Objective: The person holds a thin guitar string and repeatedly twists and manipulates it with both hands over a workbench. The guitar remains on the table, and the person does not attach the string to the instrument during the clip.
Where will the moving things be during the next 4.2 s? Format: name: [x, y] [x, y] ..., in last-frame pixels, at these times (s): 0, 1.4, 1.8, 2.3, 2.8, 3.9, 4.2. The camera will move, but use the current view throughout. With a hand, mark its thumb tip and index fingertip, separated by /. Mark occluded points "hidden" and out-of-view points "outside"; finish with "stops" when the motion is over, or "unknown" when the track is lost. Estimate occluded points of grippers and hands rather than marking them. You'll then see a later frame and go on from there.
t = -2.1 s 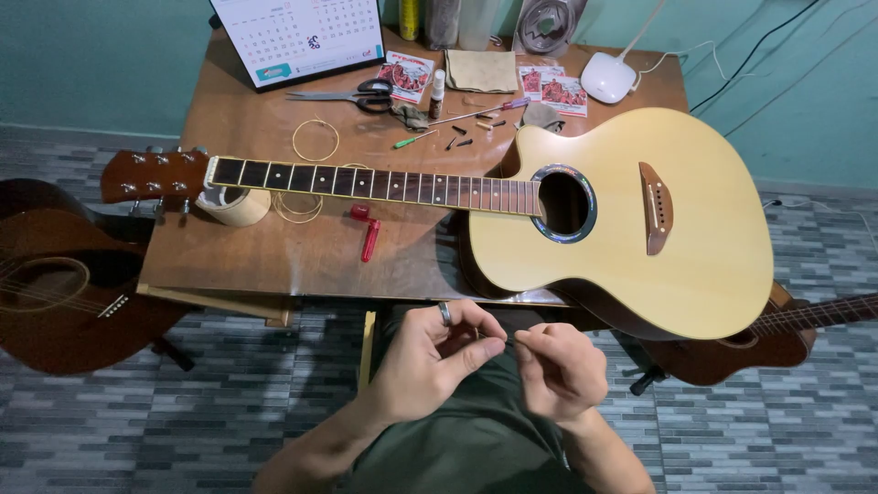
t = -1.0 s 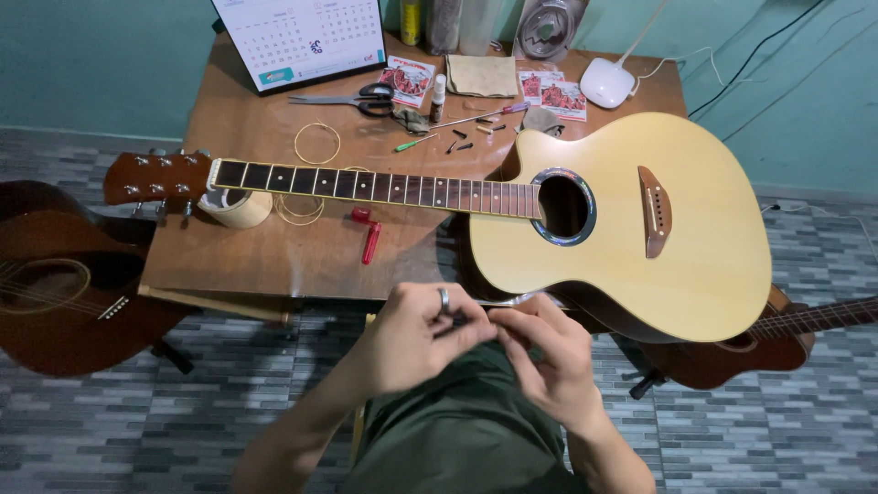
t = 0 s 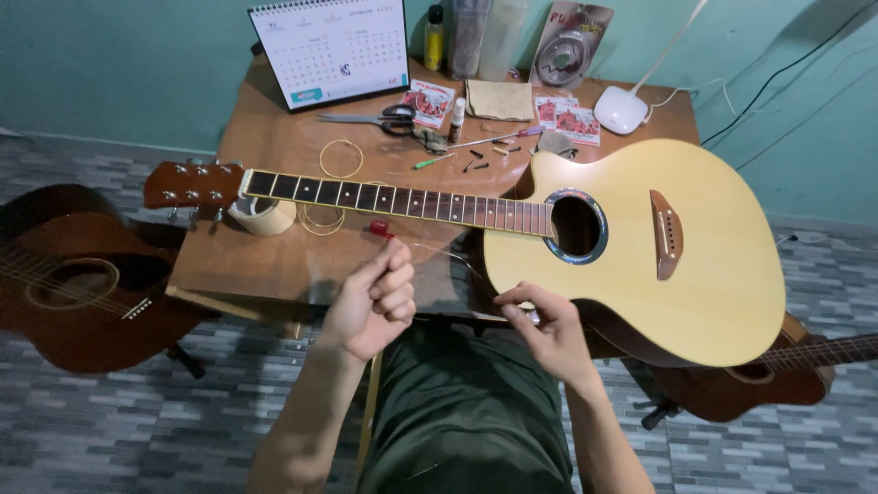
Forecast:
thin coiled guitar string: [453, 263] [489, 308] [493, 292] [493, 306] [483, 301] [490, 315] [493, 333]
left hand: [393, 243]/[390, 267] [460, 258]/[457, 285] [450, 268]/[459, 278] [490, 306]/[486, 308] [478, 289]/[481, 301] [473, 317]/[471, 316] [482, 334]/[479, 340]
right hand: [501, 305]/[494, 303] [542, 283]/[533, 307] [537, 290]/[532, 297] [502, 311]/[494, 310] [493, 294]/[479, 296] [523, 322]/[513, 320] [502, 338]/[501, 336]

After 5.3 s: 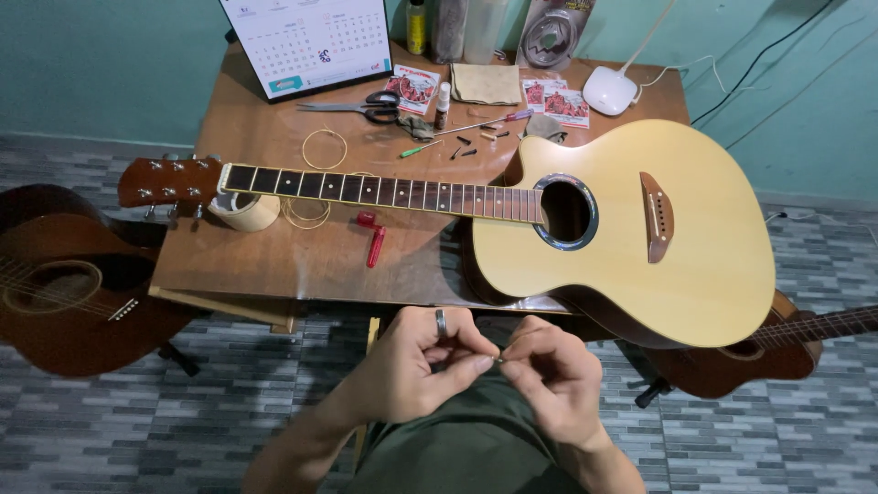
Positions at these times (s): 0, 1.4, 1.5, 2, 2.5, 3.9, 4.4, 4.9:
thin coiled guitar string: [497, 358] [504, 352] [504, 353] [512, 361] [510, 345] [472, 293] [477, 289] [474, 300]
left hand: [489, 358]/[492, 362] [499, 361]/[499, 349] [500, 364]/[500, 347] [508, 363]/[505, 361] [506, 349]/[498, 335] [450, 238]/[450, 266] [453, 258]/[461, 288] [451, 293]/[457, 295]
right hand: [504, 364]/[510, 362] [514, 354]/[510, 359] [515, 354]/[509, 358] [522, 369]/[527, 359] [529, 354]/[524, 347] [488, 304]/[480, 303] [507, 276]/[501, 267] [499, 276]/[485, 276]

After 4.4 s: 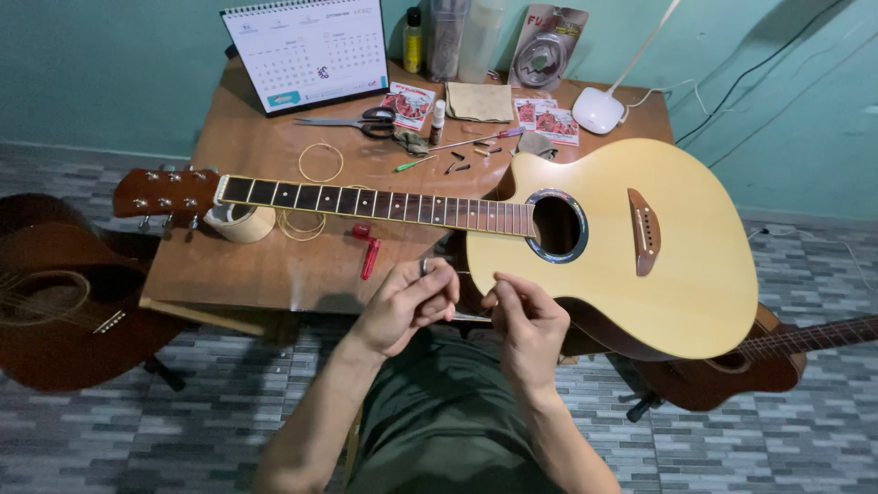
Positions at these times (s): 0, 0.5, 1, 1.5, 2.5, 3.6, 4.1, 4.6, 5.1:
thin coiled guitar string: [472, 299] [469, 310] [477, 313] [488, 303] [475, 330] [479, 323] [479, 333] [469, 331] [476, 321]
left hand: [449, 269]/[457, 298] [447, 303]/[453, 305] [467, 289]/[470, 298] [488, 312]/[494, 306] [456, 316]/[467, 325] [473, 338]/[471, 309] [478, 328]/[475, 322] [463, 326]/[455, 341] [463, 328]/[467, 322]
right hand: [502, 286]/[496, 278] [494, 287]/[480, 287] [508, 311]/[498, 325] [505, 306]/[505, 327] [497, 338]/[492, 333] [499, 329]/[492, 325] [489, 328]/[478, 332] [474, 339]/[476, 320] [493, 321]/[488, 319]

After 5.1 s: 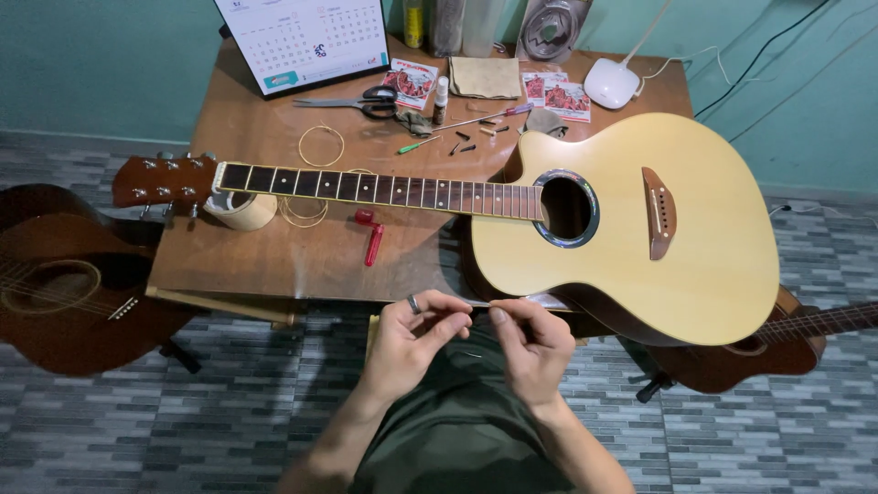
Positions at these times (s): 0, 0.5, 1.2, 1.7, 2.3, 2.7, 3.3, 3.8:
thin coiled guitar string: [479, 310] [478, 319] [487, 318] [484, 320] [482, 325] [485, 333] [484, 328] [490, 337]
left hand: [464, 317]/[469, 311] [472, 317]/[482, 309] [482, 317]/[493, 316] [479, 314]/[483, 309] [473, 328]/[471, 330] [474, 327]/[479, 316] [477, 319]/[482, 315] [483, 338]/[473, 347]
right hand: [496, 310]/[491, 308] [487, 309]/[480, 311] [499, 308]/[489, 314] [492, 311]/[483, 316] [485, 325]/[485, 325] [499, 321]/[488, 328] [489, 326]/[491, 316] [498, 338]/[503, 333]

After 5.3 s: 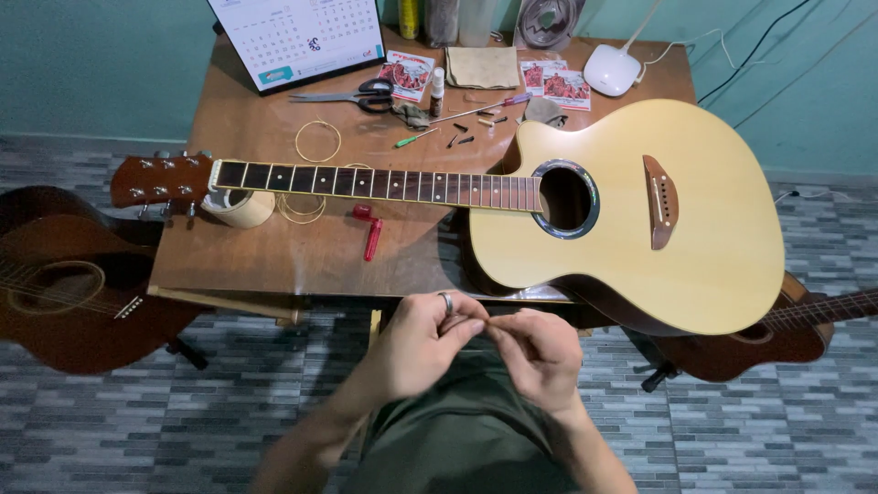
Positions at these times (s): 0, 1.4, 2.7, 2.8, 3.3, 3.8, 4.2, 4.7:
thin coiled guitar string: [487, 324] [483, 316] [479, 338] [479, 341] [478, 317] [489, 317] [480, 360] [481, 320]
left hand: [478, 323]/[484, 326] [461, 310]/[475, 317] [473, 347]/[477, 339] [474, 345]/[470, 341] [472, 316]/[467, 330] [478, 323]/[480, 313] [472, 365]/[469, 359] [473, 322]/[470, 326]
right hand: [487, 329]/[491, 328] [498, 318]/[496, 307] [485, 341]/[489, 346] [484, 341]/[489, 348] [485, 321]/[483, 324] [496, 317]/[498, 329] [485, 358]/[487, 366] [489, 325]/[492, 335]

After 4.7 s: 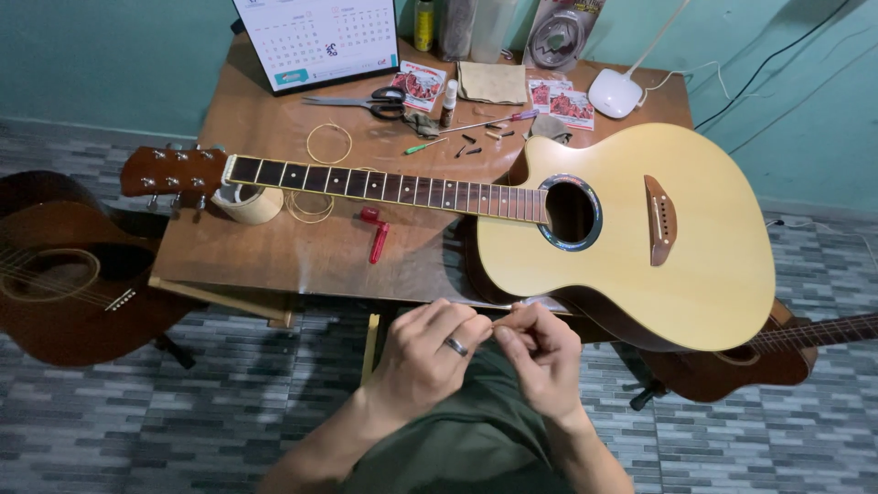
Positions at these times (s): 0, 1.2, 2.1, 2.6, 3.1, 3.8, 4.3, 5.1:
thin coiled guitar string: [492, 324] [480, 305] [433, 277] [475, 312] [480, 307] [461, 329] [464, 310] [463, 294]
left hand: [487, 324]/[483, 328] [459, 302]/[472, 317] [373, 261]/[410, 270] [468, 303]/[449, 342] [437, 283]/[442, 321] [451, 291]/[463, 317] [452, 311]/[441, 343] [429, 267]/[432, 294]
right hand: [500, 329]/[502, 339] [506, 308]/[497, 309] [483, 321]/[464, 290] [484, 323]/[470, 311] [518, 286]/[495, 294] [473, 354]/[461, 334] [468, 307]/[465, 309] [498, 279]/[484, 288]

